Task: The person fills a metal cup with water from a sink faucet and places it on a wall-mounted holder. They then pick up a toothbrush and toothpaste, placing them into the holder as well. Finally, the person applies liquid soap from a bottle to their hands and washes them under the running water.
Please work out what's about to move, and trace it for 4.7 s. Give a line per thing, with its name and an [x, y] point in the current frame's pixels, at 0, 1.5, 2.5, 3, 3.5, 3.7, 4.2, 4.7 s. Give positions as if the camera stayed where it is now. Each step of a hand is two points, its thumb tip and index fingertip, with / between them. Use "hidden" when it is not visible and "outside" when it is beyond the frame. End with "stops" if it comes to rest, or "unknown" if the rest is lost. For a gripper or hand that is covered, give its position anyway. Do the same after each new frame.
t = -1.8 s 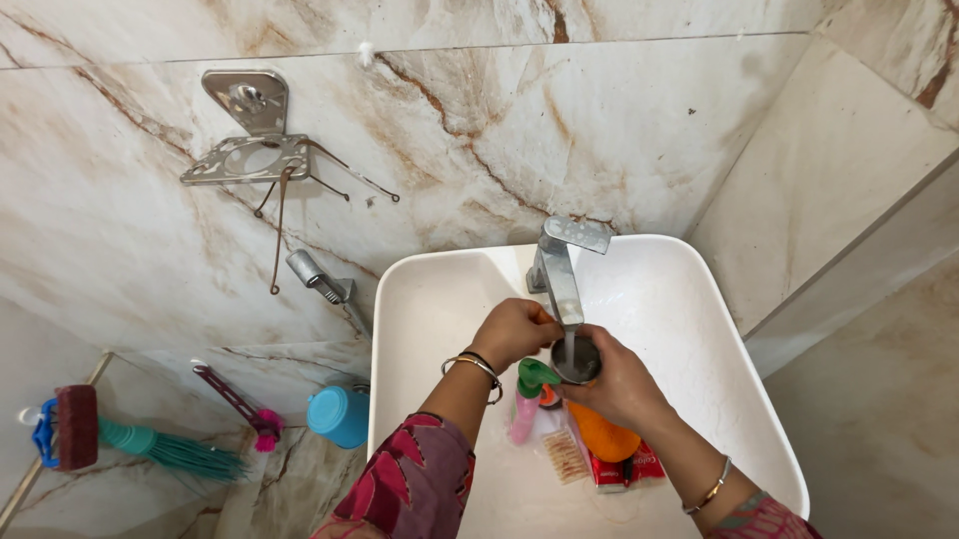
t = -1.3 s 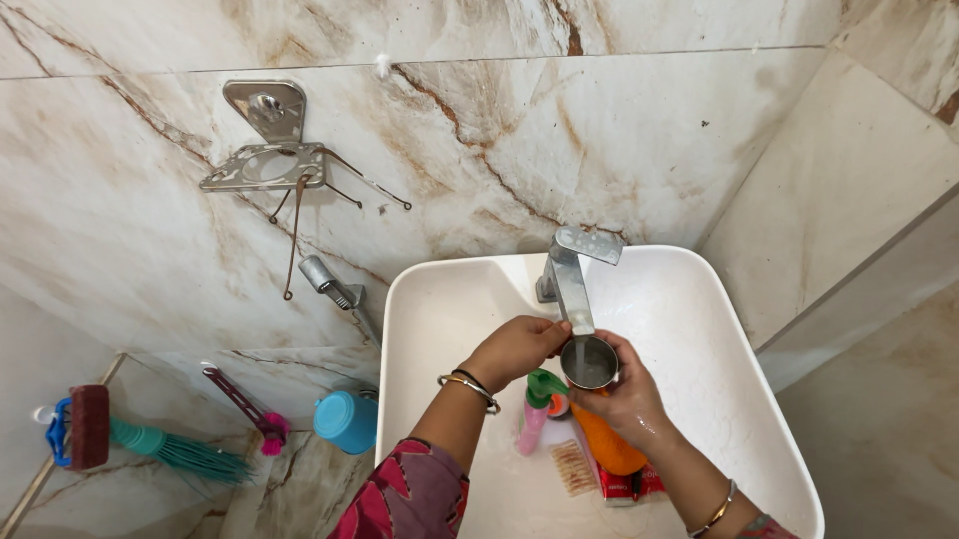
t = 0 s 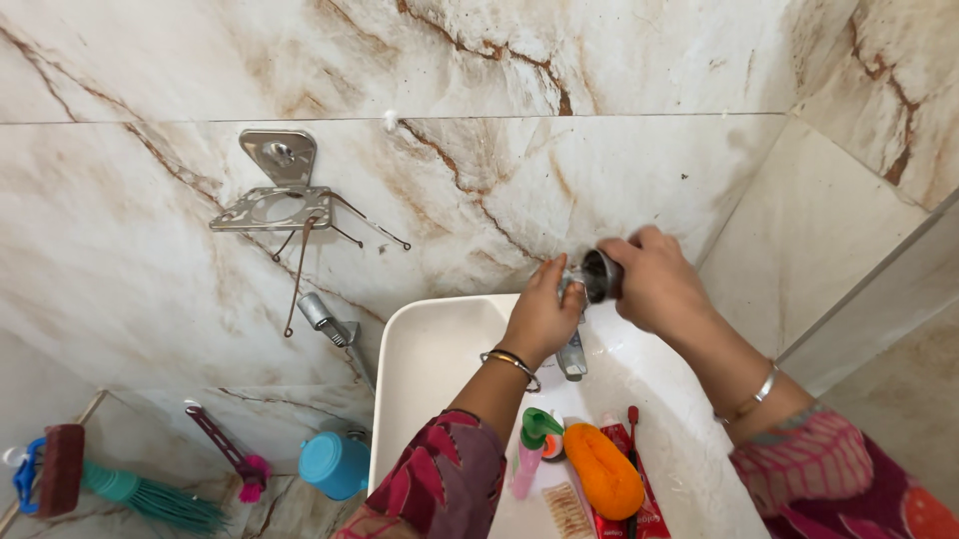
steel cup: [602, 275] [567, 415] [610, 402] [451, 195] [416, 148] [423, 176] [340, 167] [343, 178]
left hand: [577, 283]/[560, 250] [598, 298]/[594, 277] [555, 366]/[541, 329] [367, 182]/[362, 184] [294, 187]/[288, 197] [320, 212]/[296, 214] [311, 218]/[283, 213] [342, 219]/[342, 218]
right hand: [625, 295]/[599, 247] [556, 453]/[549, 403] [610, 443]/[604, 391] [444, 237]/[456, 214] [401, 174]/[414, 144] [417, 216]/[429, 179] [335, 208]/[340, 163] [371, 173]/[338, 156]

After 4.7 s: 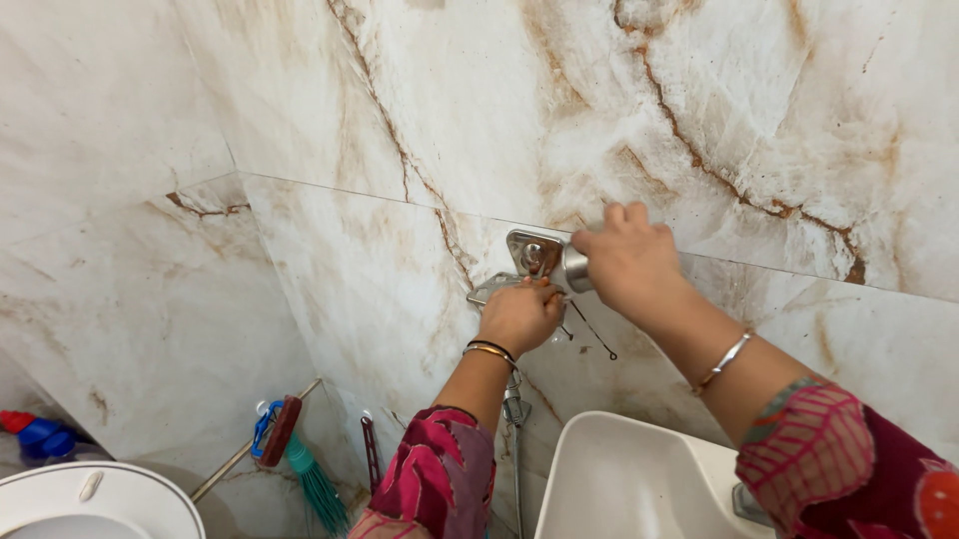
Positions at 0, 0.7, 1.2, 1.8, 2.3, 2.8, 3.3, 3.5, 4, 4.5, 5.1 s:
steel cup: [578, 266] outside outside outside outside outside outside [797, 405] [652, 266] [635, 286] [787, 368]
chrome faucet lever: [805, 486] [805, 486] [847, 482] [832, 478] [825, 478] [816, 476] [817, 494] stops
left hand: [557, 297]/[555, 295] [727, 474]/[733, 447] outside/[864, 515] outside/[867, 506] outside/[862, 504] outside/[843, 526] [698, 398]/[694, 384] [614, 294]/[608, 296] [515, 265]/[509, 268] [574, 290]/[565, 271] [595, 333]/[597, 323]
right hand: [605, 270]/[582, 247] outside/[891, 511] outside outside outside outside outside [774, 439]/[786, 403] [629, 289]/[645, 263] [631, 326]/[647, 276] [763, 405]/[781, 370]

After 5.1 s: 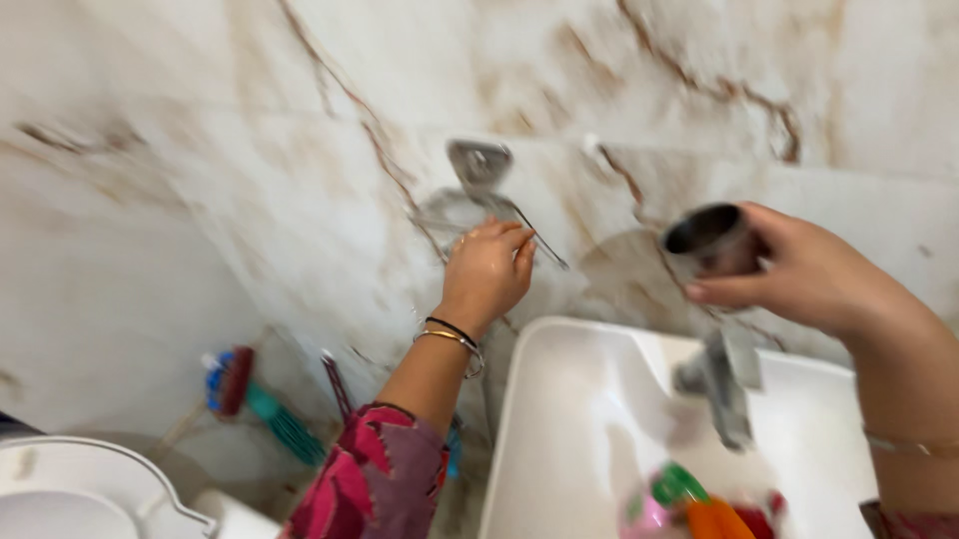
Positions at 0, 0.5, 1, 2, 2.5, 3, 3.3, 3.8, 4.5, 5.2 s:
steel cup: [713, 252] [753, 519] [707, 503] [713, 509] [792, 471] [791, 325] [852, 396] [874, 334] [698, 470] [717, 504]
chrome faucet lever: [740, 356] [775, 371] [777, 352] [774, 355] [745, 368] [745, 368] [745, 368] [745, 368] [778, 359] [770, 353]
left hand: [530, 247]/[530, 238] [742, 447]/[772, 392] [806, 433]/[798, 367] [819, 425]/[793, 348] [673, 395]/[663, 382] [638, 333]/[644, 339] [616, 349]/[621, 355] [694, 353]/[685, 355] [759, 394]/[787, 357] [750, 402]/[786, 348]
right hand: [693, 291]/[708, 254] outside/[744, 493] outside/[697, 472] outside/[705, 480] [770, 507]/[781, 447] [775, 364]/[787, 327] [818, 420]/[834, 380] [894, 354]/[899, 319] [680, 503]/[694, 455] outside/[704, 476]

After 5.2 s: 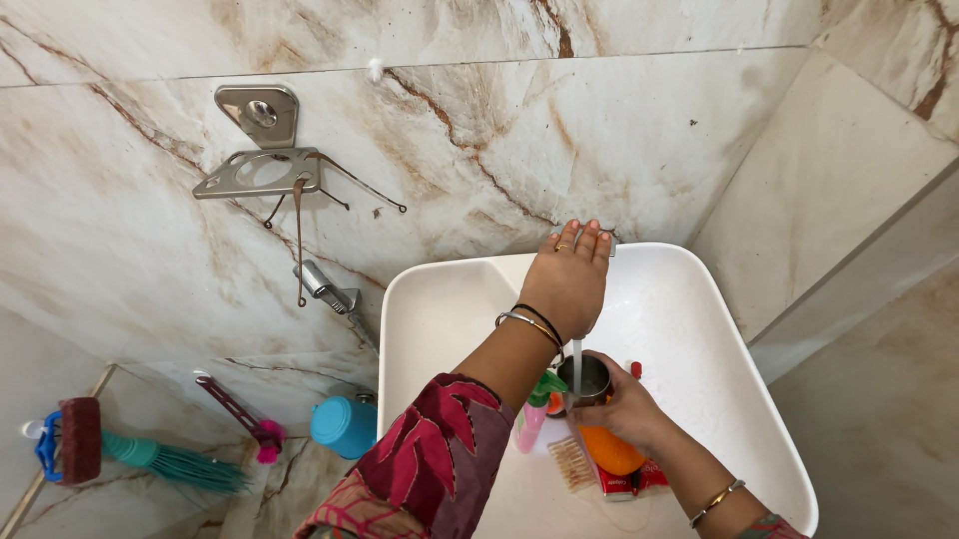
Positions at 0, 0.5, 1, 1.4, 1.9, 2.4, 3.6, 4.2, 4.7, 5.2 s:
steel cup: [583, 380] [588, 367] [636, 349] [496, 254] [486, 252] [465, 259] [666, 350] [589, 378] stops
left hand: [583, 287]/[601, 231] [591, 279]/[601, 234] [553, 339]/[557, 288] [438, 282]/[432, 261] [398, 292]/[402, 278] [428, 324]/[426, 293] [536, 318]/[529, 266] [636, 288]/[614, 228] [637, 292]/[607, 231] [637, 302]/[609, 231]
right hand: [571, 419]/[571, 362] [573, 405]/[574, 352] [619, 378]/[620, 324] [478, 283]/[507, 250] [466, 275]/[491, 244] [443, 282]/[467, 254] [652, 386]/[660, 336] [578, 414]/[579, 361] [575, 417]/[576, 363] [578, 410]/[579, 356]

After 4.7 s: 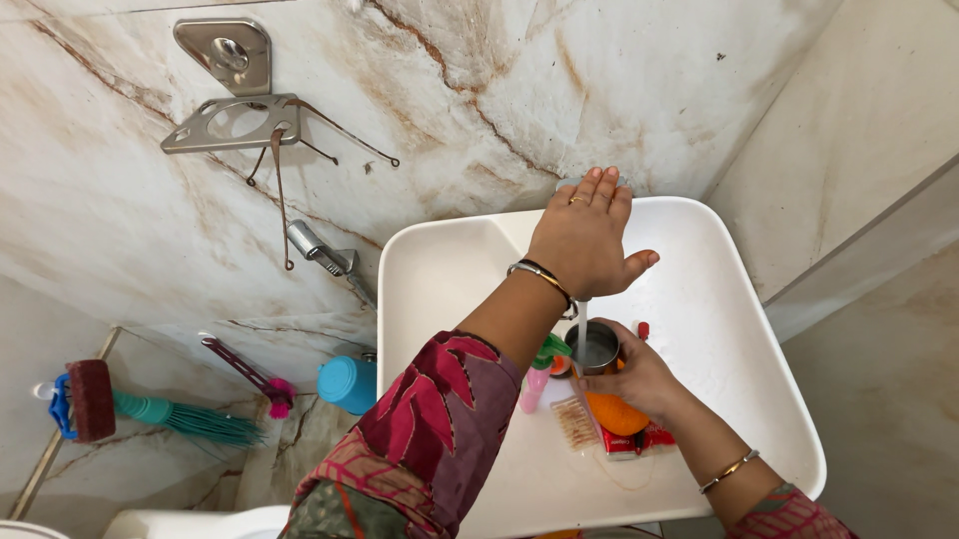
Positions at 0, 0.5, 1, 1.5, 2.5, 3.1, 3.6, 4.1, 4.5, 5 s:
steel cup: [593, 349] [598, 342] [635, 345] [728, 349] [716, 339] [749, 302] [729, 305] [709, 307] [710, 344] [730, 281]
red and black toothbrush: [643, 332] [643, 332] [643, 332] [643, 332] hidden [669, 318] [175, 35] [525, 302] [624, 392] [643, 368]
left hand: [649, 254]/[617, 187] [650, 264]/[619, 187] [557, 319]/[547, 275] [667, 360]/[648, 333] [672, 328]/[675, 345] [687, 285]/[704, 271] outside [526, 281]/[527, 248] [636, 340]/[631, 317] [661, 328]/[659, 313]
right hand: [581, 386]/[582, 330] [584, 378]/[585, 323] [621, 376]/[630, 326] [706, 381]/[731, 329] [719, 376]/[729, 310] [730, 339]/[750, 276] unknown

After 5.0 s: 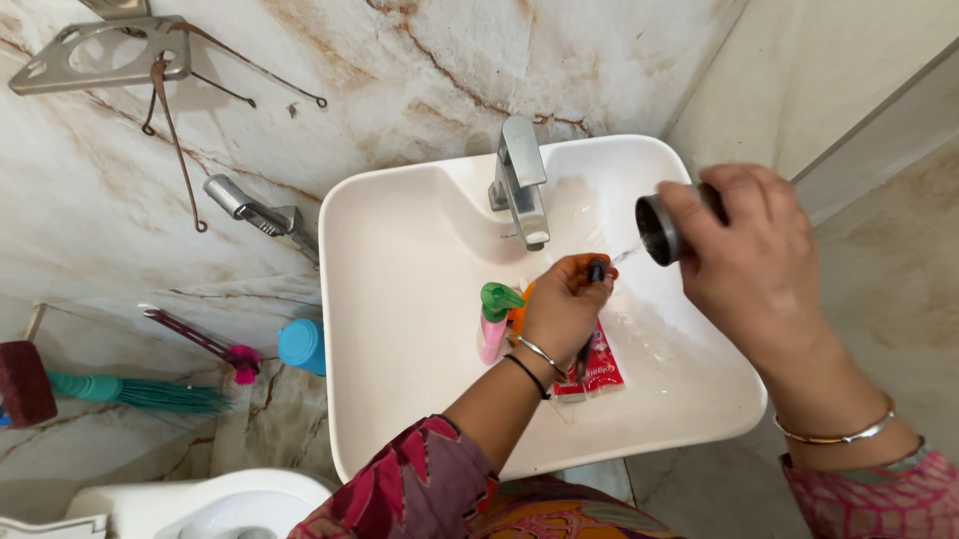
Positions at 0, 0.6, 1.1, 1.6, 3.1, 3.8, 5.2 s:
steel cup: [677, 225] [621, 300] [626, 295] [626, 295] [626, 295] [626, 295] [672, 320]
red and black toothbrush: [589, 322] [509, 337] [478, 342] [460, 320] [435, 277] [719, 257] [746, 233]
pink and white toothbrush: hidden hidden hidden hidden [587, 340] [696, 271] [744, 252]
orange scrubber: [523, 311] [523, 311] [523, 311] [523, 311] [523, 311] [547, 319] [567, 309]
left hand: [609, 278]/[608, 262] [514, 316]/[511, 297] [480, 319]/[477, 304] [481, 321]/[477, 298] [518, 238]/[545, 209] [623, 274]/[600, 272] [704, 372]/[649, 274]
right hand: [687, 243]/[668, 201] [606, 331]/[641, 275] [547, 288]/[543, 286] [527, 277]/[545, 274] [554, 291]/[544, 294] [692, 236]/[698, 213] [705, 270]/[697, 220]

